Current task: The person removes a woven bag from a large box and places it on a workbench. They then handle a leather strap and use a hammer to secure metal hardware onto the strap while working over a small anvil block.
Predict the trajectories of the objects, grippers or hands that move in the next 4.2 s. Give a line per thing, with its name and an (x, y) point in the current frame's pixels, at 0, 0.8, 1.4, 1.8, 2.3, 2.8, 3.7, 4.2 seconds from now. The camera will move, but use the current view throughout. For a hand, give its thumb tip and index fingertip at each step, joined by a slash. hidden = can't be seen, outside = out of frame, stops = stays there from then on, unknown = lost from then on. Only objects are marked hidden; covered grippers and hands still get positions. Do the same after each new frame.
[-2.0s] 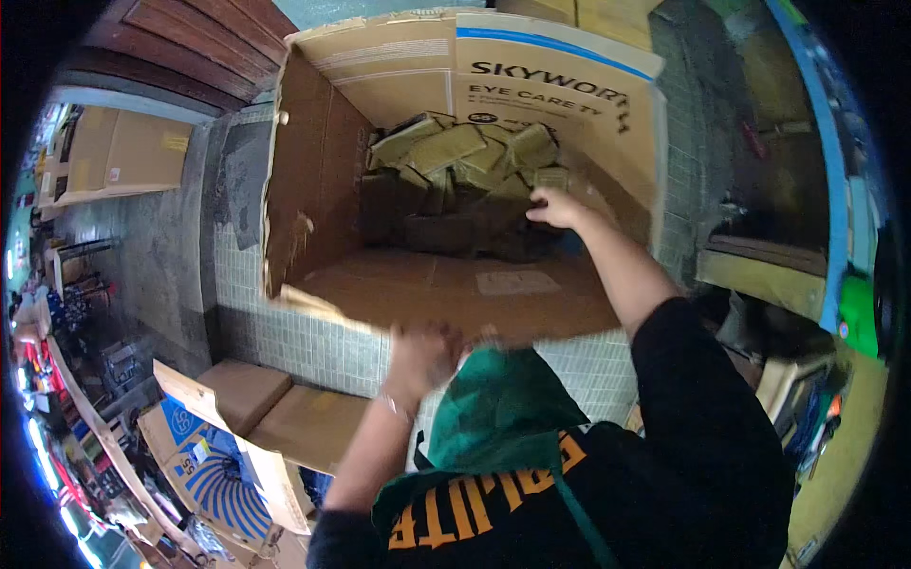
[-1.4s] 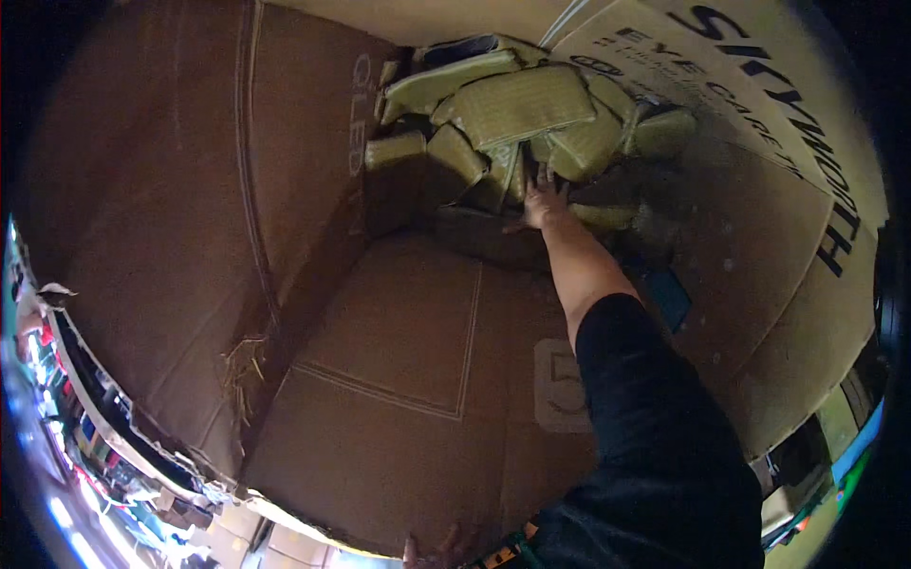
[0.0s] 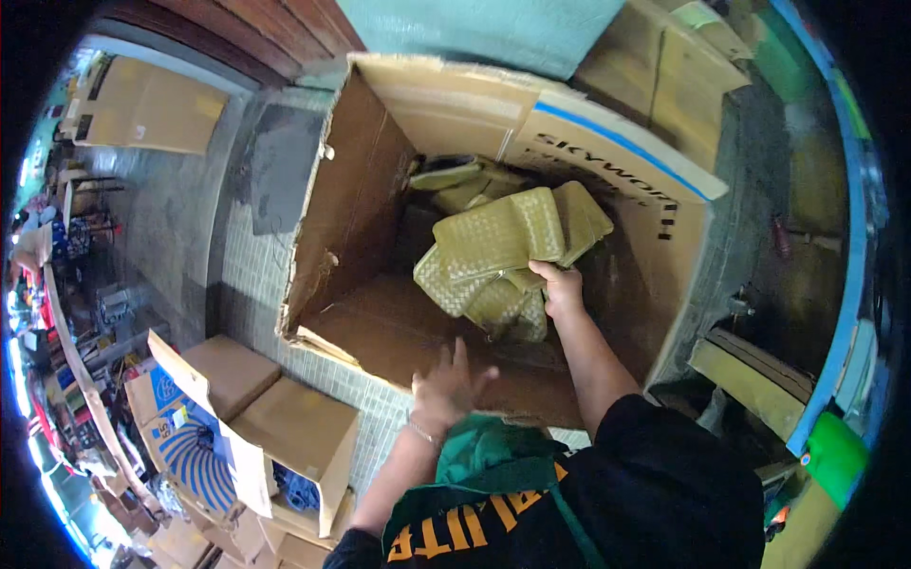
bunch of olive woven pouches: (505, 256) (775, 527) outside (682, 559) outside stops
left hand: (495, 370)/(458, 338) (733, 545)/(747, 511) (717, 567)/(730, 558) (701, 554)/(718, 537) (673, 565)/(694, 559) outside outside outside
right hand: (534, 261)/(541, 249) outside outside outside outside outside outside outside

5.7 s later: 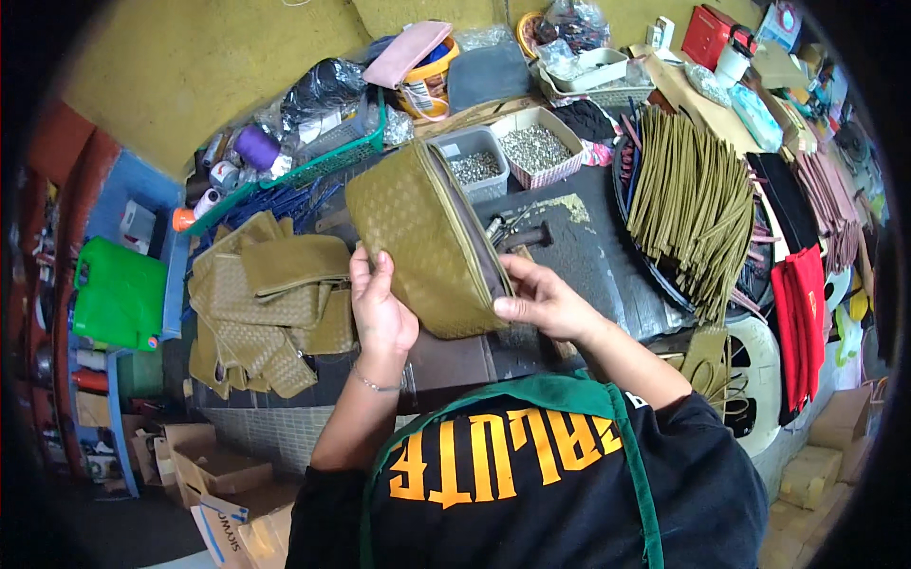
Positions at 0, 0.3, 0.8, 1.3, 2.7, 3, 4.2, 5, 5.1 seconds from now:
olive woven zip pouch: (424, 239) (430, 226) (441, 245) (466, 246) (447, 321) (444, 385) (495, 358) stops
olive leather strap: hidden hidden hidden hidden hidden hidden (612, 207) (625, 207) (650, 184)
left hand: (384, 250)/(377, 234) (380, 230)/(366, 217) (474, 309)/(460, 267) (473, 298)/(467, 248) (455, 193)/(476, 185) (475, 312)/(474, 327) (567, 278)/(570, 285) (567, 284)/(569, 289) (563, 287)/(564, 295)
right hand: (495, 305)/(481, 262) (494, 289)/(491, 251) (499, 274)/(507, 252) (498, 278)/(504, 280) (465, 177)/(483, 178) (649, 200)/(657, 203) (582, 252)/(594, 246) (618, 224)/(622, 216) (645, 193)/(648, 190)

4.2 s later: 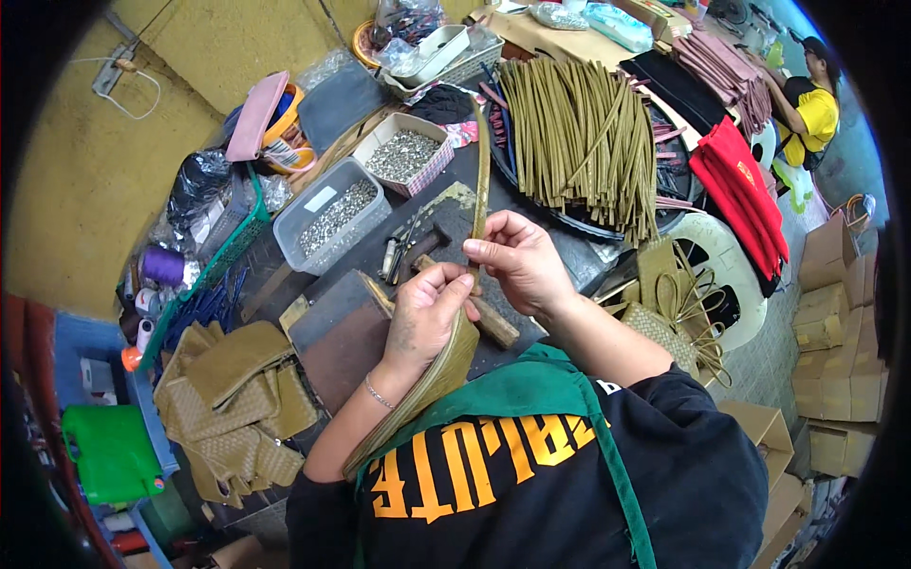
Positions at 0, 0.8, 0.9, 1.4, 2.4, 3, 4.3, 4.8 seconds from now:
olive woven zip pouch: (434, 381) (435, 377) (439, 377) (439, 370) (436, 372) (437, 379) (424, 415) (422, 416)
olive leather strap: (483, 185) (498, 178) (515, 143) (511, 148) (521, 155) (524, 150) (537, 192) (542, 184)
left hand: (469, 276)/(477, 279) (473, 280)/(479, 283) (472, 284)/(478, 290) (469, 281)/(475, 287) (463, 277)/(480, 276) (470, 288)/(480, 286) (476, 316)/(485, 310) (482, 315)/(480, 310)
right hand: (470, 244)/(480, 232) (496, 198)/(499, 188) (513, 154)/(516, 149) (513, 145)/(513, 140) (524, 142)/(513, 127) (509, 187)/(489, 172) (509, 251)/(494, 215) (506, 256)/(491, 217)

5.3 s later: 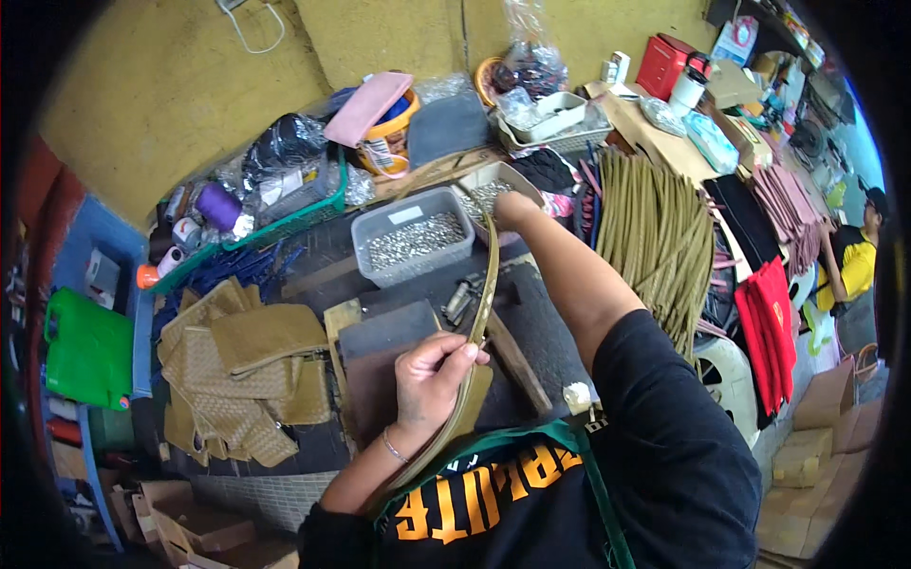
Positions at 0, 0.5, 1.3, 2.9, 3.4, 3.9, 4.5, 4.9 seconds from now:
olive woven zip pouch: (444, 427) (436, 412) (440, 453) (457, 472) (452, 455) stops
olive leather strap: (492, 256) (480, 263) (507, 280) (645, 321) (653, 352) (658, 390) (662, 392) (664, 395)
left hand: (472, 347)/(479, 348) (460, 336)/(465, 339) (489, 345)/(487, 337) (530, 401)/(531, 396) (512, 384)/(510, 377) (511, 389)/(511, 378) stops
right hand: (499, 220)/(502, 215) (493, 220)/(499, 215) (517, 347)/(511, 339) (571, 254)/(564, 241) (545, 343)/(552, 328) (548, 373)/(557, 358) unknown

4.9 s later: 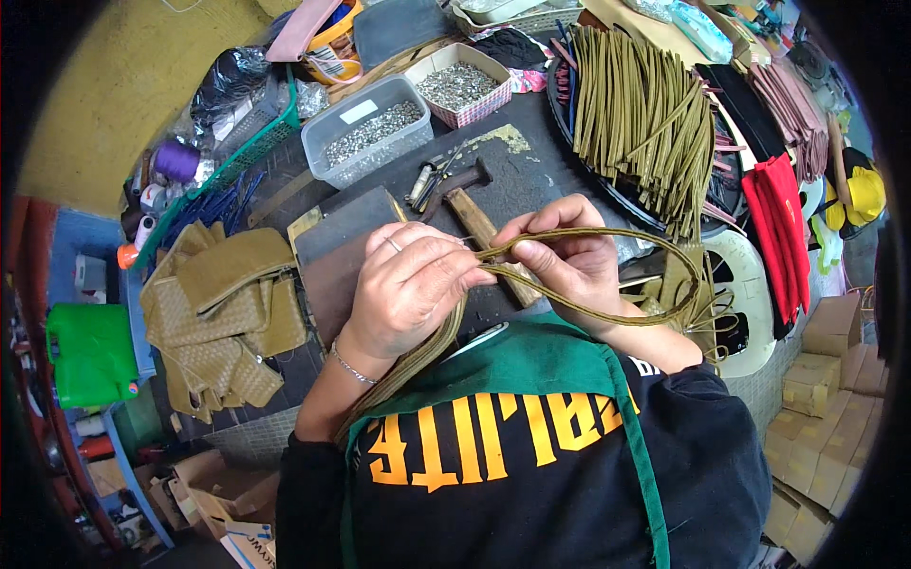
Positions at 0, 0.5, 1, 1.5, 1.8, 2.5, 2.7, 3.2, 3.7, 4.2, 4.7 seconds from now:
olive woven zip pouch: (410, 364) (413, 362) (398, 377) (407, 385) (410, 391) (409, 392) (396, 394) (398, 392) (418, 382) (417, 380) (415, 369)
olive leather strap: (678, 276) (685, 280) (687, 255) (687, 211) (689, 202) (624, 141) (653, 155) (676, 202) (659, 312) (672, 331) (681, 245)
left hand: (481, 278)/(472, 260) (483, 276)/(473, 260) (495, 276)/(489, 256) (507, 281)/(488, 269) (518, 294)/(501, 285) (509, 279)/(492, 269) (504, 284)/(490, 269) (501, 298)/(494, 282) (490, 305)/(498, 288) (497, 310)/(502, 295) (500, 293)/(491, 253)
right hand: (524, 249)/(535, 227) (527, 253)/(538, 234) (515, 272)/(534, 239) (516, 268)/(547, 229) (438, 119)/(433, 107) (410, 130)/(419, 122) (395, 128)/(402, 119) (392, 107)/(394, 108) (523, 278)/(513, 276) (529, 301)/(520, 293) (503, 283)/(510, 263)

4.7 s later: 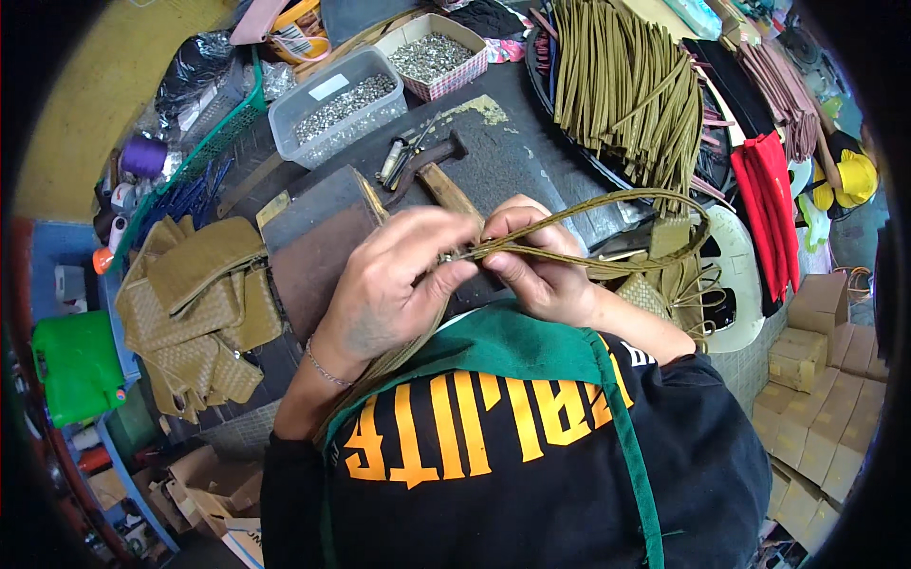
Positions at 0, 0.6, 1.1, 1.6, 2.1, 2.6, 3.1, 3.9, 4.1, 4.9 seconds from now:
olive woven zip pouch: (391, 360) (433, 324) (402, 360) (664, 228) (565, 222) (575, 200) stops
olive woven zip pouch: (205, 263) (205, 263) (205, 263) (205, 263) (205, 258) (287, 131) (428, 148) (363, 357) (382, 367) (375, 366)
olive leather strap: (680, 225) (627, 160) (627, 120) (804, 97) (479, 88) (451, 92) stops
left hand: (480, 275)/(469, 232) (444, 251)/(456, 236) (487, 258)/(475, 262) (397, 212)/(394, 188) (209, 262)/(230, 281) (286, 94)/(270, 137) (370, 222)/(354, 191) (407, 237)/(401, 213) (437, 244)/(439, 251) (445, 228)/(472, 232)
right hand: (483, 264)/(489, 242) (472, 256)/(459, 222) (506, 237)/(491, 230) (764, 124)/(733, 118) (506, 127)/(516, 115) (336, 278)/(310, 187) (387, 202)/(390, 191) (413, 213)/(420, 211) (444, 217)/(452, 200) (561, 113)/(558, 111)

